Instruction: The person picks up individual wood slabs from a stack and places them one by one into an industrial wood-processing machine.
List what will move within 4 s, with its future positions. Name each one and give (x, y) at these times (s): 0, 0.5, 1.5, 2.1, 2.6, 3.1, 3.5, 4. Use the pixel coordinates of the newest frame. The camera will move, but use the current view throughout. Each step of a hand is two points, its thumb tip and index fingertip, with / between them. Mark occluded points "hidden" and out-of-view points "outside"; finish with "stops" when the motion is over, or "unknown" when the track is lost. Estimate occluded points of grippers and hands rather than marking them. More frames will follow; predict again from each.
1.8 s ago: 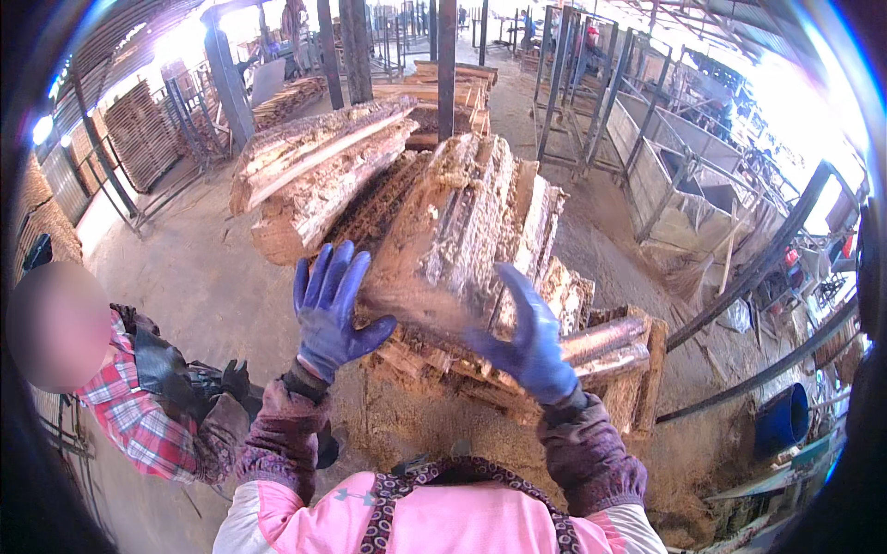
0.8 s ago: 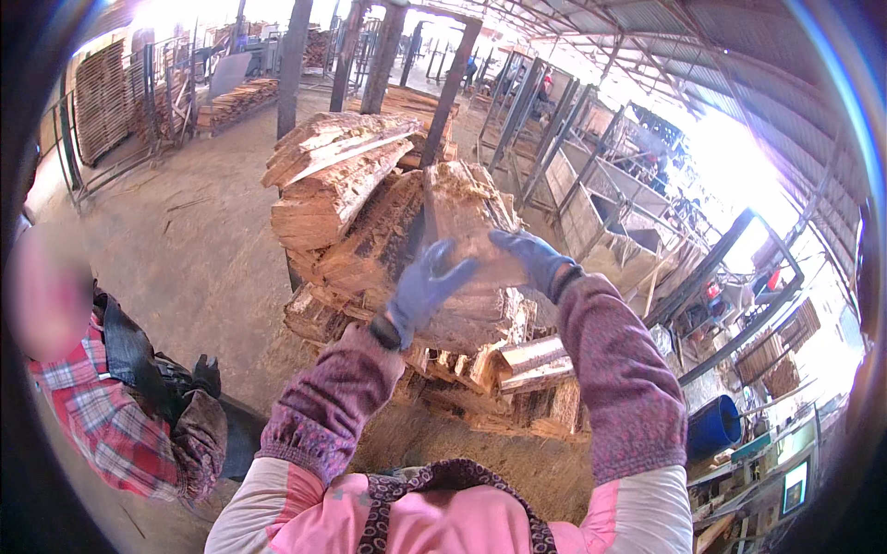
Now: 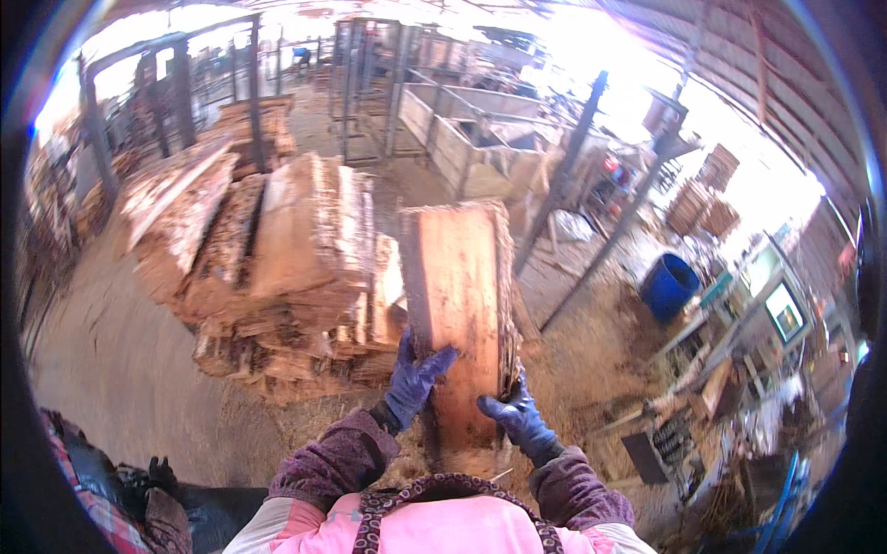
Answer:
wide bark-edged wood slab: (460, 325) (692, 414) (714, 385) stops
wide bark-edged wood slab: (288, 229) (288, 229) (288, 229) (288, 229) (278, 226) (303, 235) (347, 289) (579, 354)
left hand: (437, 355)/(434, 333) (694, 422)/(701, 382) (447, 419)/(439, 407) (254, 320)/(249, 310) (251, 289)/(244, 283) (245, 291)/(246, 276) (303, 297)/(332, 287) (589, 360)/(594, 354)
right hand: (485, 403)/(507, 359) (684, 448)/(680, 441) (537, 374)/(542, 351) (375, 250)/(369, 245) (303, 224)/(299, 224) (326, 234)/(311, 223) (377, 365)/(388, 302) (604, 407)/(582, 402)

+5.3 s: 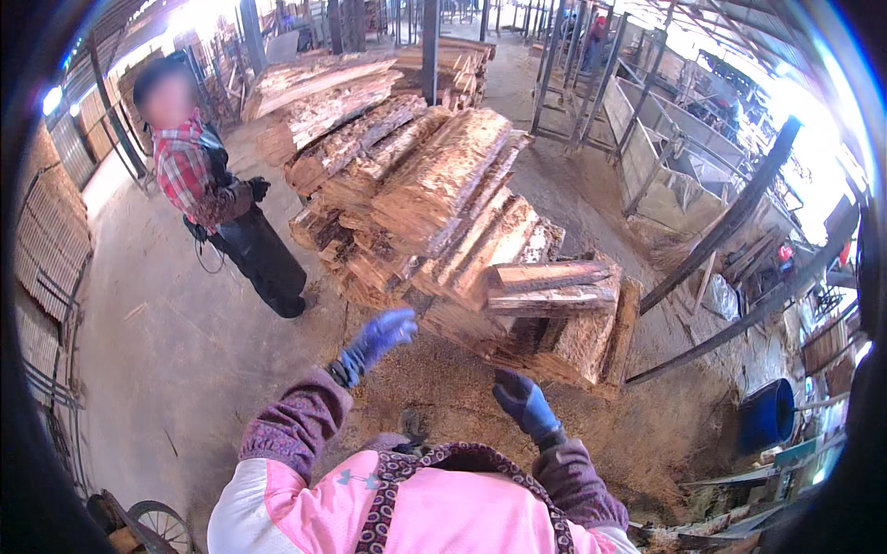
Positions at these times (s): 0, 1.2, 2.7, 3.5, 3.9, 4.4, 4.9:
thick rough wood slab: (441, 177) (467, 132) (745, 535) (724, 537) (695, 536) (695, 536) hidden
pale wood slab: hidden (415, 162) (415, 162) (441, 172) (488, 223) (705, 496) outside
left hand: (405, 321)/(413, 309) (415, 172)/(430, 178) (545, 403)/(546, 396) (383, 200)/(399, 210) (483, 202)/(520, 206) (690, 482)/(710, 458) (666, 481)/(678, 468)
right hand: (499, 384)/(501, 367) (494, 185)/(487, 186) (709, 549)/outside (436, 220)/(433, 214) (516, 300)/(504, 297) (650, 518)/(670, 525) outside

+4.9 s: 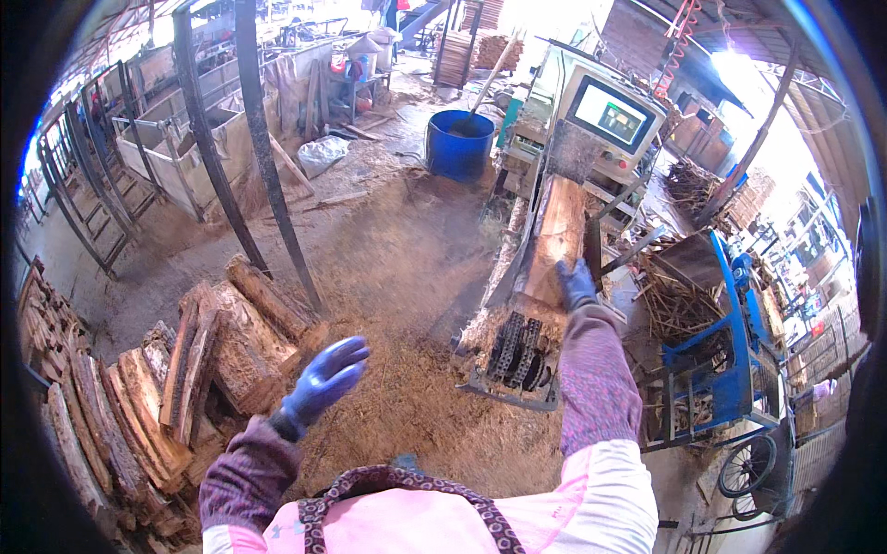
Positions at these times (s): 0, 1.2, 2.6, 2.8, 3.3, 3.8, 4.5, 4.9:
bark-edged wood slab: (104, 422) (85, 408) (545, 257) (545, 258) (545, 258) (545, 258) (545, 258) hidden
narrow reddish wood slab: (83, 436) (82, 440) (218, 347) (290, 369) (304, 415) (325, 439) (277, 411) (170, 382)
left hand: (355, 372)/(356, 342) (132, 481)/(100, 463) (191, 405)/(206, 400) (248, 415)/(263, 412) (265, 489)/(279, 477) (278, 509)/(305, 492) (250, 498)/(253, 487) outside/(197, 550)
right hand: (564, 254)/(576, 255) (92, 416)/(102, 423) (481, 293)/(492, 291) (395, 406)/(409, 387) (327, 438)/(312, 430) (333, 447)/(329, 435) (280, 416)/(285, 420) (168, 410)/(176, 417)

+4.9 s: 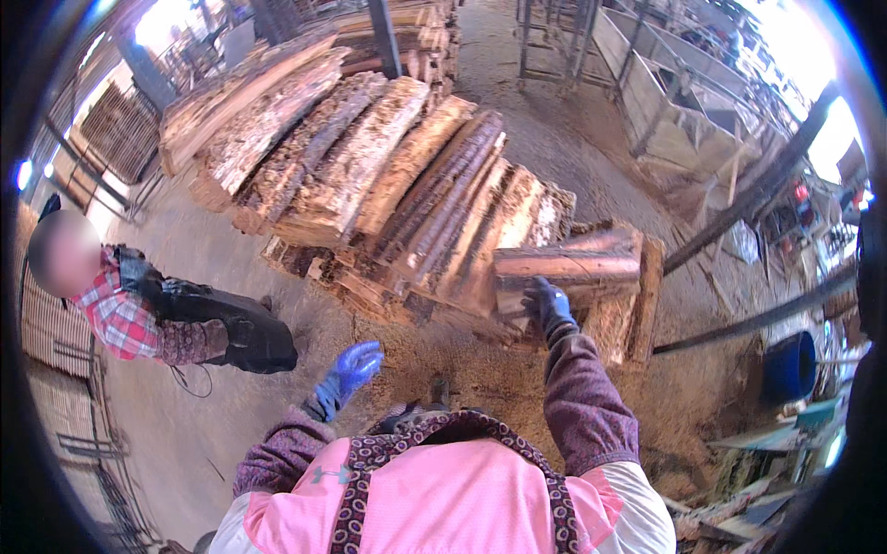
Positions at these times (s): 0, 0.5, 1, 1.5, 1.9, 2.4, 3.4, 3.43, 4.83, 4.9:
narrow brown wood slab: (432, 187) (430, 178) (472, 206) (493, 241) (570, 367) hidden hidden hidden hidden hidden
narrow brown wood slab: (455, 201) (453, 188) (505, 222) (569, 255) (586, 383) hidden hidden hidden hidden hidden
thick bark-covered wood slab: (358, 159) (358, 159) (358, 159) (358, 159) (358, 159) (358, 159) (358, 159) (358, 159) (434, 175) (437, 178)
left hand: (375, 359)/(375, 343) (397, 283)/(376, 243) (451, 222)/(445, 220) (485, 238)/(496, 236) (558, 368)/(573, 343) outside (359, 275)/(364, 272) (339, 274)/(347, 271) (413, 218)/(411, 198) (410, 210)/(417, 198)
right hand: (539, 274)/(531, 280) (441, 199)/(437, 205) (507, 244)/(497, 247) (562, 306)/(579, 284) (565, 419)/(590, 397) outside (533, 366)/(542, 340) (516, 360)/(524, 332) (473, 171)/(459, 178) (478, 182)/(471, 182)

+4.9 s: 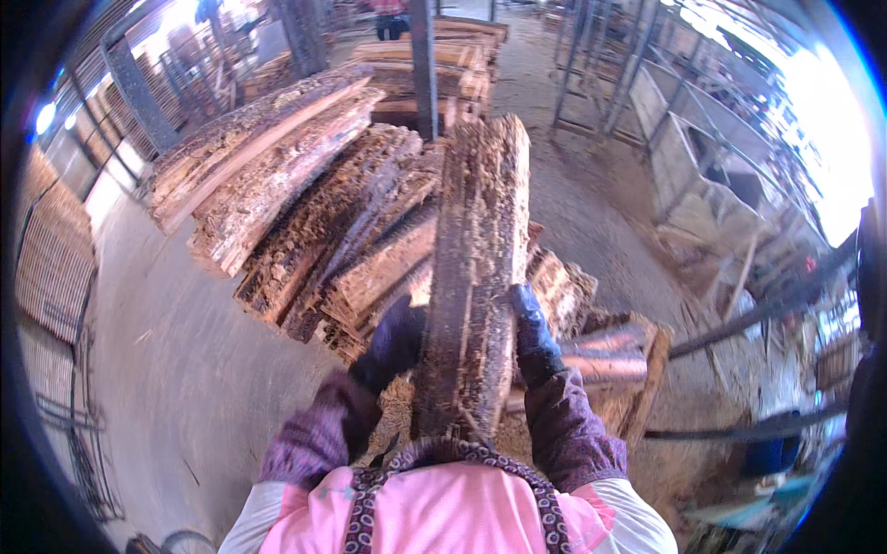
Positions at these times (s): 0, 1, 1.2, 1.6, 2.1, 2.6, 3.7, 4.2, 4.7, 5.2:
thick bark-covered wood slab: (474, 277) outside outside hidden hidden hidden hidden hidden hidden hidden
dark bark wood offcut: (580, 402) (580, 402) (580, 402) (580, 402) (580, 402) (580, 402) (592, 408) (579, 373) hidden hidden
left hand: (442, 320)/(449, 297) outside outside unknown
right hand: (517, 289)/(508, 280) outside outside unknown

